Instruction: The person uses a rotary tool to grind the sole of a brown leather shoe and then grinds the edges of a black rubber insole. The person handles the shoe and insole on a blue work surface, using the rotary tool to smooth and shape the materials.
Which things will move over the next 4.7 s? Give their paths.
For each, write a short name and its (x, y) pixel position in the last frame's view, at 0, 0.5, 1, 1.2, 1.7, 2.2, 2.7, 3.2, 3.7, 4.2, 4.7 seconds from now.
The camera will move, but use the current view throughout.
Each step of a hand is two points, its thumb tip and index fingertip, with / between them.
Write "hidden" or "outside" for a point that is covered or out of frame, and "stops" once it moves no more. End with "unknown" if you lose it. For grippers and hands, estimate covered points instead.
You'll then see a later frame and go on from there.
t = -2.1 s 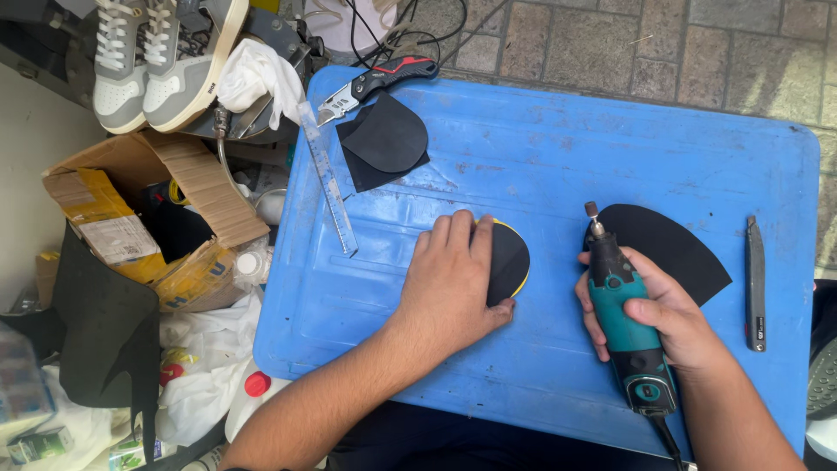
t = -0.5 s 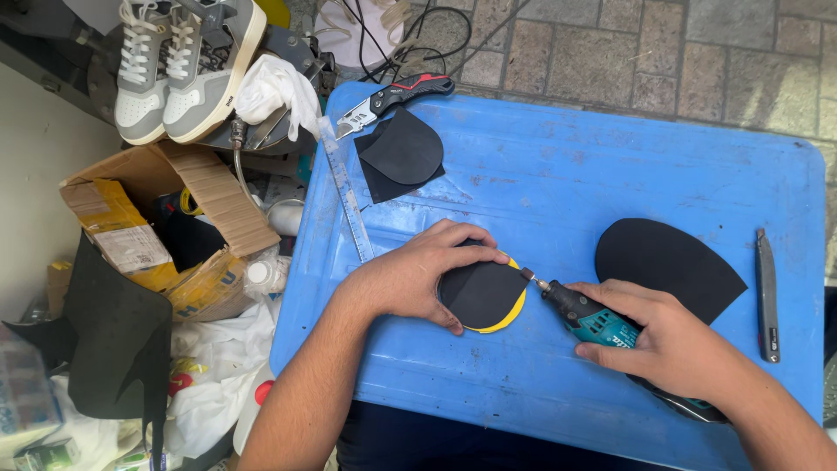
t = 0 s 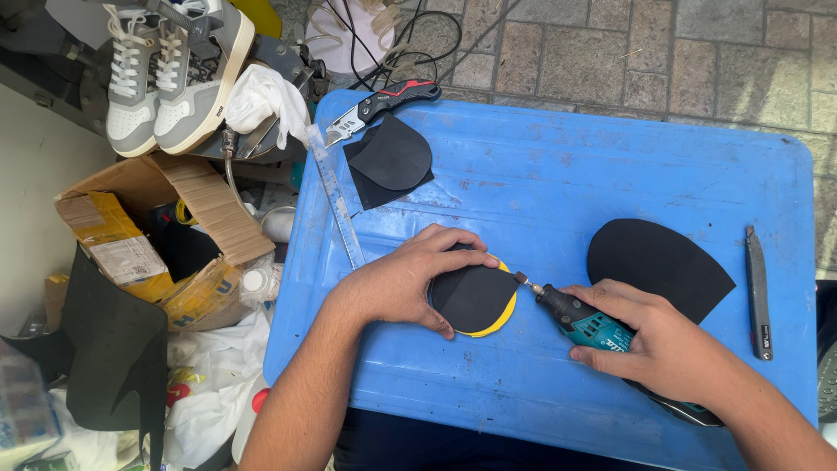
teal rotary tool: (599, 332) (592, 340) (595, 340) (595, 337) (591, 351) (594, 337) (589, 344) (602, 330) (587, 343) (590, 346) (585, 356)
right hand: (572, 360)/(558, 297) (561, 368)/(551, 301) (558, 363)/(552, 295) (558, 358)/(555, 293) (567, 380)/(553, 322) (559, 358)/(552, 297) (560, 369)/(548, 309) (568, 356)/(561, 292) (558, 372)/(548, 308) (557, 373)/(548, 306) (556, 381)/(541, 321)

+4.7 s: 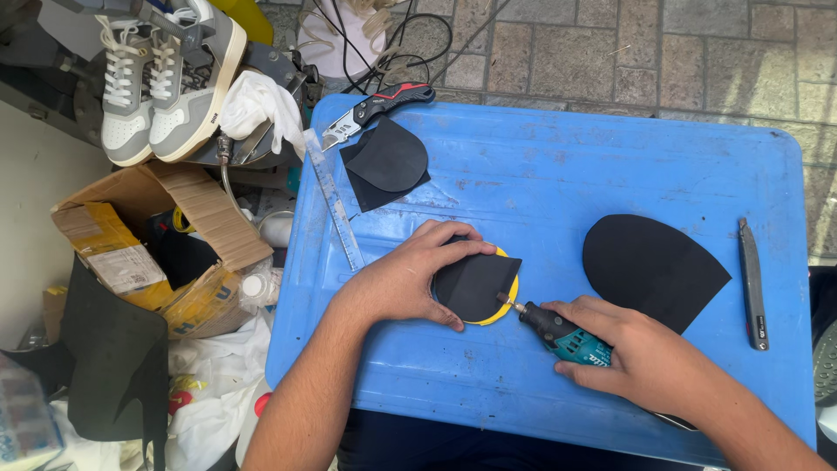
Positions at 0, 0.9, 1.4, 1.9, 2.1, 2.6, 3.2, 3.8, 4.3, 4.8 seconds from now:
teal rotary tool: (583, 347) (586, 338) (591, 330) (590, 322) (588, 323) (581, 334) (589, 320) (579, 340) (579, 328) (578, 346)
right hand: (556, 373)/(540, 314) (556, 361)/(549, 304) (558, 354)/(544, 293) (553, 340)/(551, 286) (550, 341)/(548, 285) (550, 359)/(538, 299) (551, 337)/(552, 281) (555, 369)/(536, 312) (549, 355)/(539, 295) (552, 372)/(536, 311)

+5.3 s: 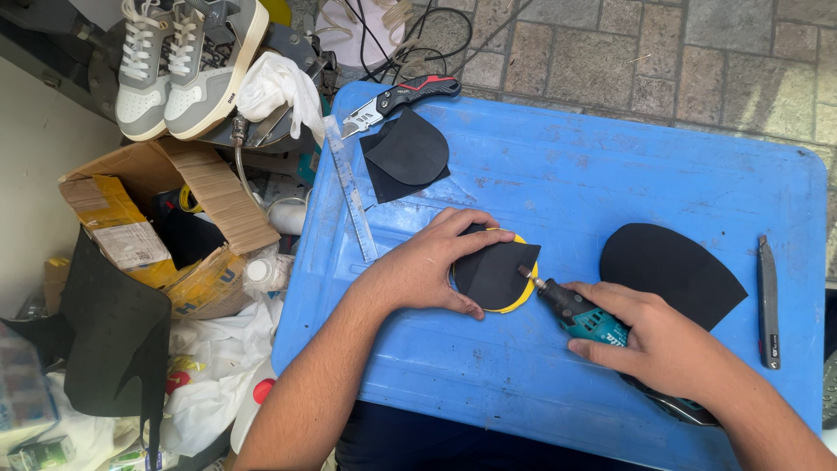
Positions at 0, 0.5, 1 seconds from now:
teal rotary tool: (599, 328) (593, 347) (594, 346)
right hand: (564, 351)/(557, 288) (564, 374)/(548, 314) (565, 373)/(550, 320)

